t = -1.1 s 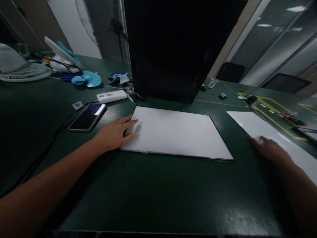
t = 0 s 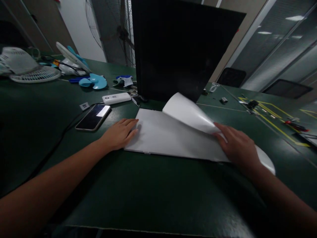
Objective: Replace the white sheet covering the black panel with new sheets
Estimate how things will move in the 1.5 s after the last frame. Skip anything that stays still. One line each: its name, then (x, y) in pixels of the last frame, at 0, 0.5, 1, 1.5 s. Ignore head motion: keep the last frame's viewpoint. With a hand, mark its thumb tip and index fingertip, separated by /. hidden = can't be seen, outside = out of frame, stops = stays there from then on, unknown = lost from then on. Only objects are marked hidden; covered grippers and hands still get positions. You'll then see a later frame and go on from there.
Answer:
glossy white sheet: (206, 124) (179, 135) (173, 135) (177, 135)
right hand: (216, 135)/(215, 125) (188, 156)/(180, 144) (202, 138)/(205, 128) (223, 131)/(223, 128)

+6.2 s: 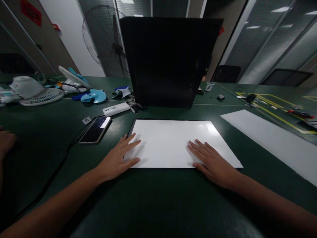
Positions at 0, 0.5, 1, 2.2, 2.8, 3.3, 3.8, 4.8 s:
translucent white sheet: (272, 136) (272, 136) hidden (194, 141) (177, 143) stops
translucent white sheet: hidden hidden hidden (279, 142) (279, 142) (274, 137) (271, 134) (199, 139)
left hand: (140, 160)/(140, 141) (139, 164)/(142, 144) (138, 162)/(141, 147) (140, 167)/(135, 133) (139, 169)/(140, 146) (140, 169)/(138, 144) (140, 169)/(139, 145) (139, 168)/(131, 132)
right hand: (194, 165)/(187, 147) (246, 135)/(255, 125) unknown

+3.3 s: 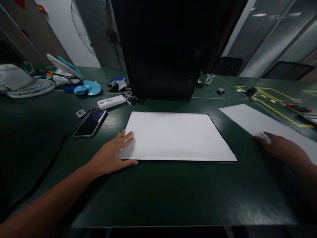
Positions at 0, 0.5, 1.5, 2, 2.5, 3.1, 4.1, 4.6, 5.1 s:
translucent white sheet: (271, 130) (267, 127) (196, 132) (178, 135) (178, 136) (178, 136) hidden hidden hidden
translucent white sheet: hidden hidden (273, 133) (273, 133) (262, 124) (251, 84) (176, 136) stops
left hand: (136, 162)/(134, 138) (136, 162)/(135, 138) (135, 160)/(126, 125) (136, 163)/(137, 142) (135, 163)/(132, 145) (136, 159)/(135, 140) (136, 160)/(135, 140) (136, 160)/(133, 143) (135, 160)/(130, 133)

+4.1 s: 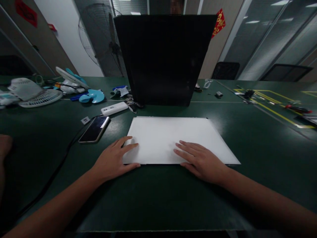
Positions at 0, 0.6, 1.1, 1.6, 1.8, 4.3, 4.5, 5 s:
black display panel: hidden hidden hidden hidden hidden (255, 202) (270, 197) (270, 195)
translucent white sheet: (176, 140) (174, 141) (175, 140) (175, 141) (176, 138) (264, 159) (273, 152) (278, 152)
left hand: (138, 164)/(137, 145) (138, 164)/(135, 148) (138, 164)/(132, 138) (137, 166)/(131, 137) (137, 165)/(131, 138) (222, 120)/(216, 121) (235, 122)/(228, 123) (236, 130)/(225, 130)
right hand: (184, 164)/(174, 151) (230, 166)/(221, 145) (228, 163)/(220, 145) (224, 134)/(219, 134) (231, 131)/(224, 127) (238, 148)/(236, 134) (235, 139)/(235, 130) (235, 138)/(238, 126)

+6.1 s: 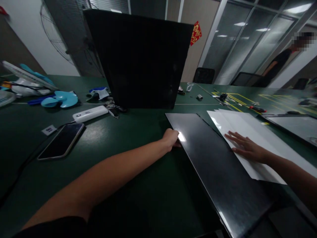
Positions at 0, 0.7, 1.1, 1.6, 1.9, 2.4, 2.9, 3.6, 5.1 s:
black display panel: (213, 159) (153, 151) (158, 151) (140, 146) hidden hidden hidden hidden hidden
translucent white sheet: hidden hidden hidden hidden hidden hidden hidden (247, 142) (247, 136)
translucent white sheet: hidden hidden (235, 147) (235, 147) (235, 147) (235, 147) (242, 136) (199, 102) (163, 144)
translucent white sheet: (258, 140) (241, 132) (238, 127) (178, 138) (159, 142) (163, 143) (163, 143) (163, 143) hidden
left hand: (183, 130)/(182, 132) (145, 187)/(144, 185) (143, 196)/(144, 175) (116, 147)/(119, 136) (120, 151)/(117, 133) (124, 159)/(124, 146) (125, 161)/(124, 144) (127, 176)/(125, 143) (125, 169)/(127, 148)
right hand: (233, 147)/(225, 137) (234, 145)/(234, 143) (244, 145)/(243, 141) (200, 158)/(184, 154) (193, 163)/(180, 157) (209, 145)/(205, 136) (228, 138)/(237, 135) (209, 149)/(199, 143) (230, 139)/(239, 136)

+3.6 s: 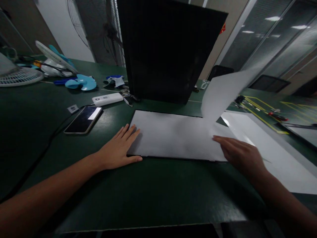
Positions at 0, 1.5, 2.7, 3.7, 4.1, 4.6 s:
glossy white sheet: hidden hidden (260, 142) (260, 142) (262, 141) (214, 122)
translucent white sheet: (270, 145) (265, 141) (173, 134) (176, 138) stops
translucent white sheet: (228, 96) (177, 136) hidden hidden hidden hidden
left hand: (141, 159)/(140, 130) (140, 152)/(142, 135) (134, 139)/(138, 127) (136, 144)/(137, 133) stops
right hand: (223, 148)/(213, 140) (245, 142)/(254, 141) (209, 158)/(197, 150) (238, 139)/(252, 133) (245, 143)/(255, 144) (232, 142)/(230, 132)

